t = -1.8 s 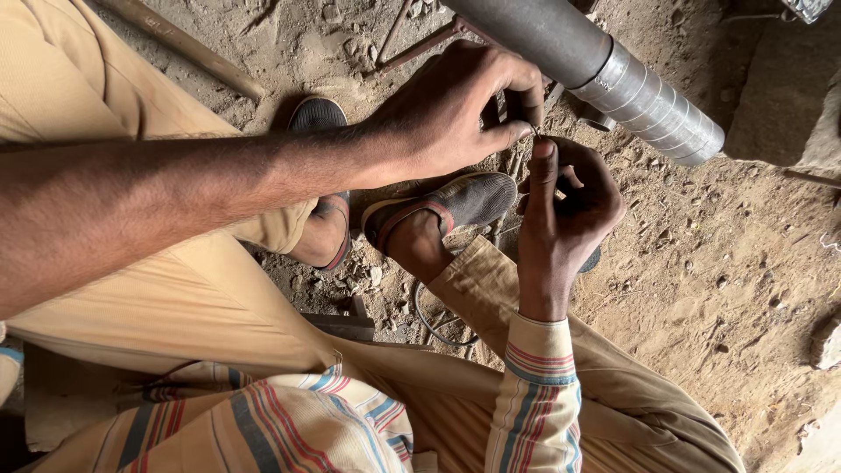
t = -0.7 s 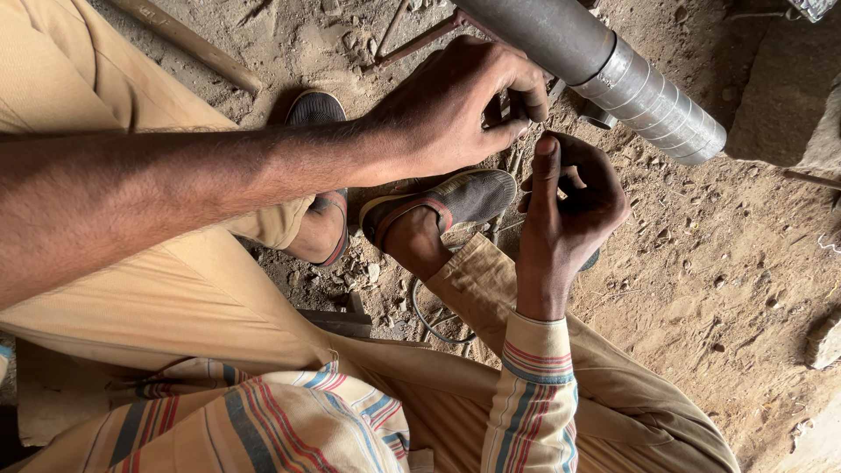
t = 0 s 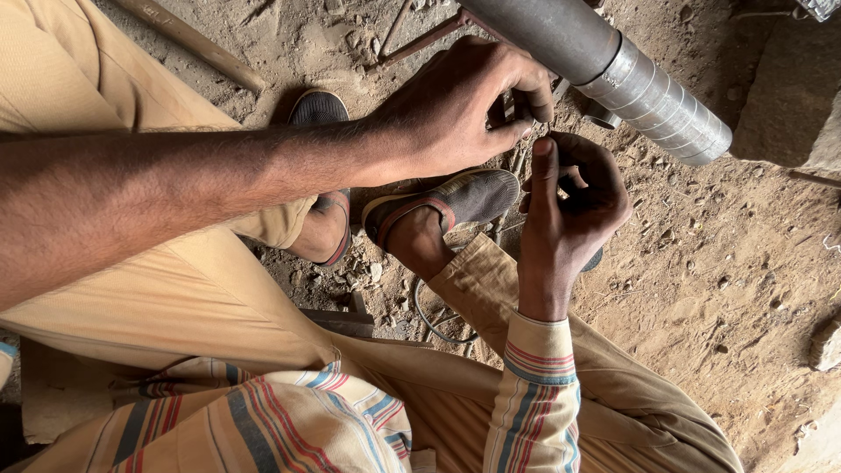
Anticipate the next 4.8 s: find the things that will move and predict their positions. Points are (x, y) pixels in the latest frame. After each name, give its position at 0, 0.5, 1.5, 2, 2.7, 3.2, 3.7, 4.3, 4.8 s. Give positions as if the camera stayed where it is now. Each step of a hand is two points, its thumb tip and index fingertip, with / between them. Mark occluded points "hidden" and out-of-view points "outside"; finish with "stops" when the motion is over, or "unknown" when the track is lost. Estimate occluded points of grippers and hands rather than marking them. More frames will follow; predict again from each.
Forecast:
left hand: (530, 132)/(533, 94) (530, 135)/(523, 97) (524, 135)/(519, 96) (530, 129)/(520, 94) (528, 125)/(521, 86) (470, 161)/(466, 136) (403, 165)/(391, 141) (396, 161)/(399, 135) (409, 172)/(405, 145)
right hand: (543, 142)/(545, 143) (547, 157)/(587, 151) (532, 153)/(549, 149) (530, 149)/(541, 149) (526, 146)/(533, 145) (568, 114)/(624, 122) (522, 19)/(564, 23) (535, 42)/(555, 52) (506, 45)/(513, 41)

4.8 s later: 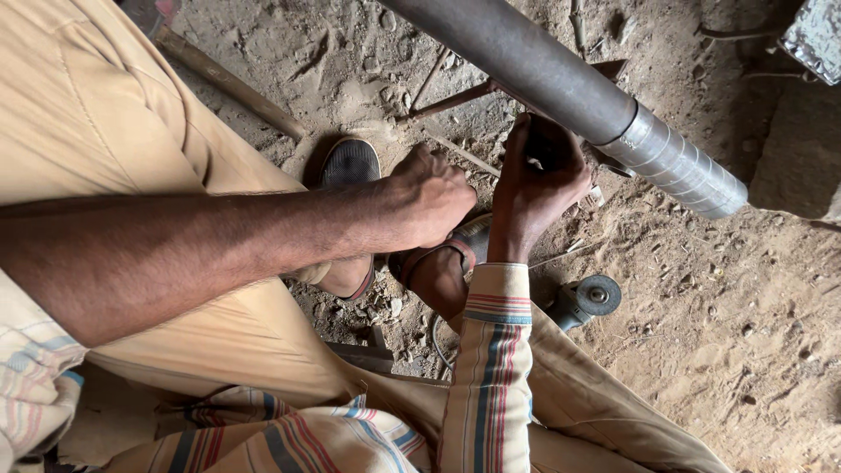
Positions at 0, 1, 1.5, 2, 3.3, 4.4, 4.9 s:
left hand: (432, 225)/(429, 201) (422, 215)/(421, 198) (422, 216)/(430, 190) (448, 223)/(445, 188) (446, 226)/(447, 193) (447, 217)/(448, 193) (450, 233)/(449, 200)
right hand: (523, 117)/(530, 114) (559, 163)/(561, 164) (554, 159)/(578, 166) (564, 159)/(587, 165) (555, 160)/(561, 165) (553, 167)/(554, 174) (528, 177)/(553, 195)

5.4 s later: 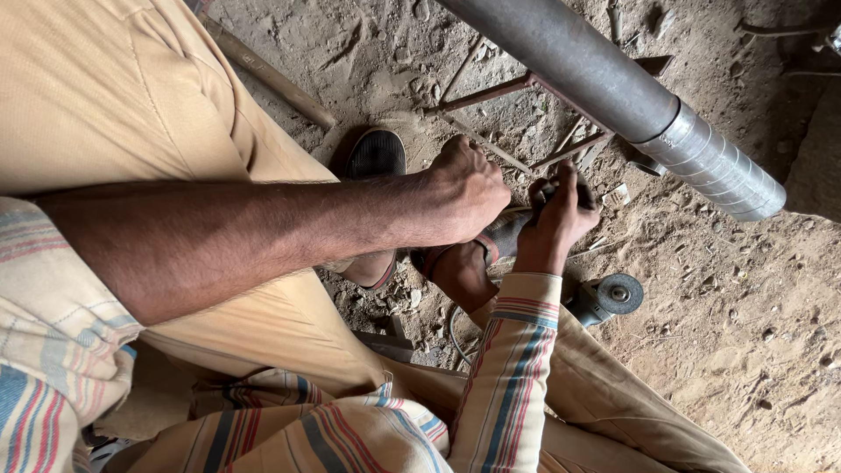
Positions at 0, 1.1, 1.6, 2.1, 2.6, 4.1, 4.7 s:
left hand: (466, 218)/(476, 184) (473, 208)/(471, 187) (461, 200)/(458, 182) (456, 206)/(452, 189) (432, 214)/(428, 185) (470, 199)/(464, 174) (465, 200)/(463, 177)
right hand: (569, 164)/(565, 167) (576, 200)/(572, 201) (526, 248)/(530, 242) (550, 227)/(586, 230) (664, 299)/(664, 297) (639, 291)/(643, 296) (616, 303)/(626, 304)

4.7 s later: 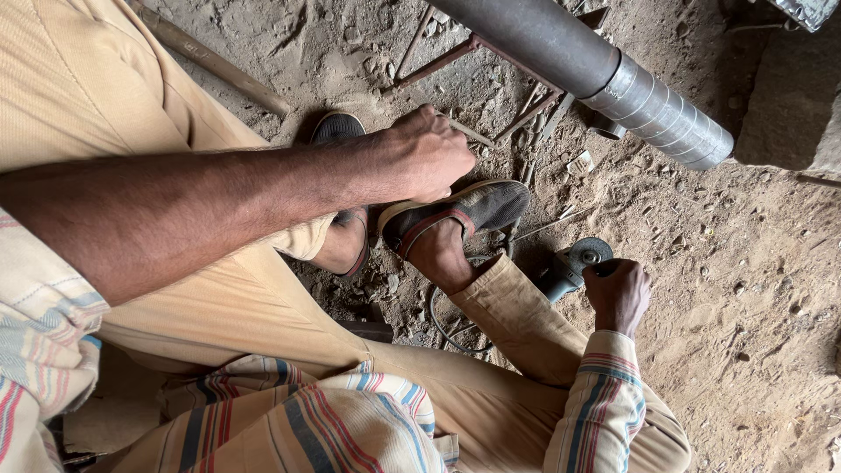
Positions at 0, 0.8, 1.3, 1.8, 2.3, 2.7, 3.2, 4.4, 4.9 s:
left hand: (431, 182)/(426, 159) (443, 152)/(450, 140) (443, 192)/(452, 162) (437, 185)/(444, 167) (443, 191)/(471, 163) (448, 188)/(457, 168) (448, 178)/(459, 167) (463, 180)/(471, 154) (464, 179)/(471, 155)
right hand: (590, 273)/(600, 273) (581, 194)/(587, 191) (445, 229)/(445, 216) (463, 193)/(466, 190) (461, 189)/(468, 194) (457, 192)/(466, 199) (461, 188)/(465, 193) (473, 188)/(473, 182) (472, 189)/(477, 183)

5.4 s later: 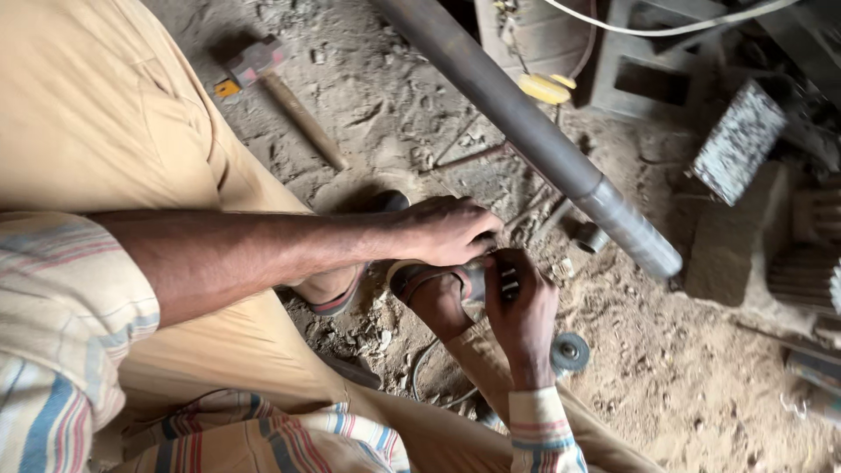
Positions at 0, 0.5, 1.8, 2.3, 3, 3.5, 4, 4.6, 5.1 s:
thin dark metal rod: hidden hidden hidden hidden hidden hidden (549, 46) (524, 176) (503, 287)
left hand: (483, 246)/(492, 233) (492, 268)/(487, 269) (506, 263)/(504, 248) (510, 260)/(508, 249) (516, 274)/(517, 256) (518, 256)/(512, 260) (518, 270)/(517, 257) (523, 248)/(521, 241) (500, 259)/(504, 251)
right hand: (491, 259)/(491, 259) (500, 280)/(497, 271) (516, 275)/(519, 270) (515, 270)/(522, 265) (564, 260)/(559, 258) (545, 59)/(560, 62) (557, 59)/(559, 67) (577, 294)/(566, 285) (533, 281)/(526, 280)

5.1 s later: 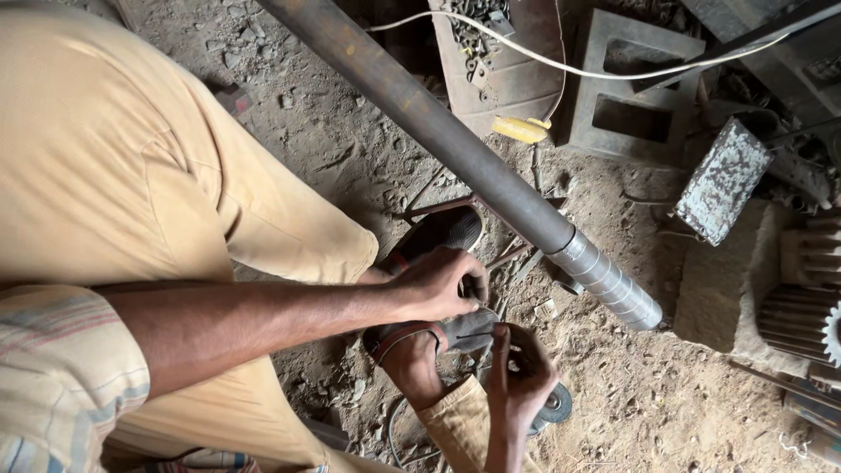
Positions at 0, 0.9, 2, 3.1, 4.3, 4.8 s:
thin dark metal rod: (476, 335) (486, 313) (482, 313) (482, 310) (484, 299) (486, 300)
left hand: (472, 307)/(476, 300) (469, 312)/(473, 300) (473, 315)/(471, 309) (480, 305)/(481, 297) (480, 288)/(476, 277) (480, 294)/(479, 276)
right hand: (506, 330)/(501, 328) (486, 328)/(487, 322) (479, 328)/(486, 316) (480, 326)/(485, 314) stops

